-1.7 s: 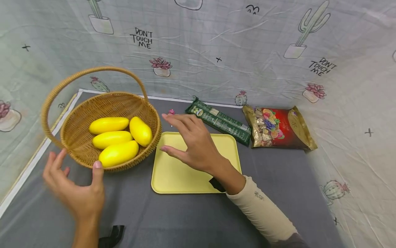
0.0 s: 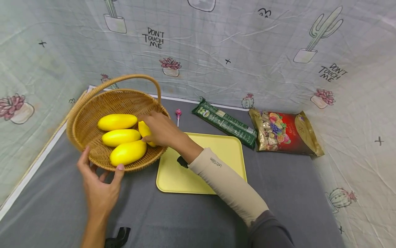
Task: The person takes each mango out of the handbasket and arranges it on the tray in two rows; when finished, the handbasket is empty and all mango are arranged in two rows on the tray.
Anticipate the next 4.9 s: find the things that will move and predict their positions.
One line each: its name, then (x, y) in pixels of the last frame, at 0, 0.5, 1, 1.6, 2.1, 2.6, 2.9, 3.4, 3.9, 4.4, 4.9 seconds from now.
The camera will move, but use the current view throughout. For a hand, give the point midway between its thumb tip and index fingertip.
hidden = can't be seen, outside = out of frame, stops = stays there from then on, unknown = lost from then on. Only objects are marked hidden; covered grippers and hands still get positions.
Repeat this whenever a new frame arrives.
yellow mango: (148, 133) (148, 134) (146, 129) (155, 123) (180, 121) (191, 128) (187, 136) stops
right hand: (137, 129) (138, 131) (137, 128) (150, 123) (177, 120) (188, 127) (184, 135) (181, 135) (173, 123) (139, 139) (122, 153)

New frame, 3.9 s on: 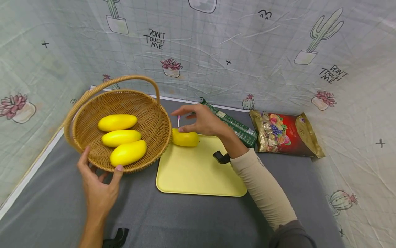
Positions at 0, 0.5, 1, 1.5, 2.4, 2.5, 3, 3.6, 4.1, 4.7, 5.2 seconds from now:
yellow mango: (129, 153) (129, 153) (128, 153) (127, 154) (125, 153) (126, 151) (131, 144) (154, 133) (185, 128) (213, 132) (221, 139)
right hand: (173, 124) (139, 139) (122, 152) (119, 156) (118, 158) (119, 155) (124, 146) (147, 133) (178, 128) (207, 131) (214, 138)

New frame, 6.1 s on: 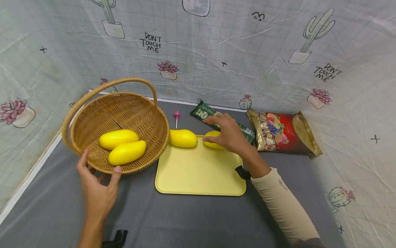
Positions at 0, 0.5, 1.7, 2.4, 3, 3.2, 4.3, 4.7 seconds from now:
yellow mango: (127, 153) (127, 153) (125, 153) (123, 149) (136, 136) (146, 133) (188, 146) (183, 157)
right hand: (202, 131) (163, 137) (117, 154) (118, 150) (131, 135) (140, 133) (186, 145) (180, 155)

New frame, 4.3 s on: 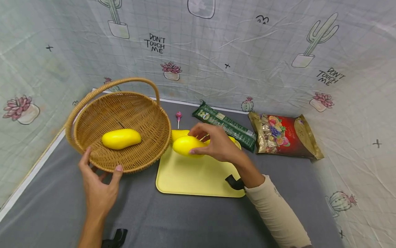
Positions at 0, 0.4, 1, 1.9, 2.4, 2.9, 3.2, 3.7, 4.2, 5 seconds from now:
yellow mango: (191, 146) (185, 157) (179, 160) (185, 156) stops
yellow mango: (121, 138) (121, 138) (121, 138) (121, 138) (121, 138) (121, 140) (120, 140) (121, 147) (124, 148) (140, 142)
right hand: (188, 145) (182, 156) (174, 156) (160, 133) (124, 137) (114, 140) (112, 141) (115, 147) (118, 148) (133, 140)

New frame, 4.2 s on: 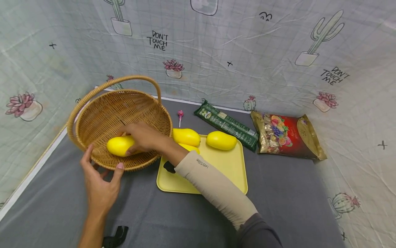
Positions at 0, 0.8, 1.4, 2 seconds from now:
yellow mango: (124, 145) (138, 138) (181, 139) (214, 150)
right hand: (119, 146) (134, 138) (176, 139) (210, 150)

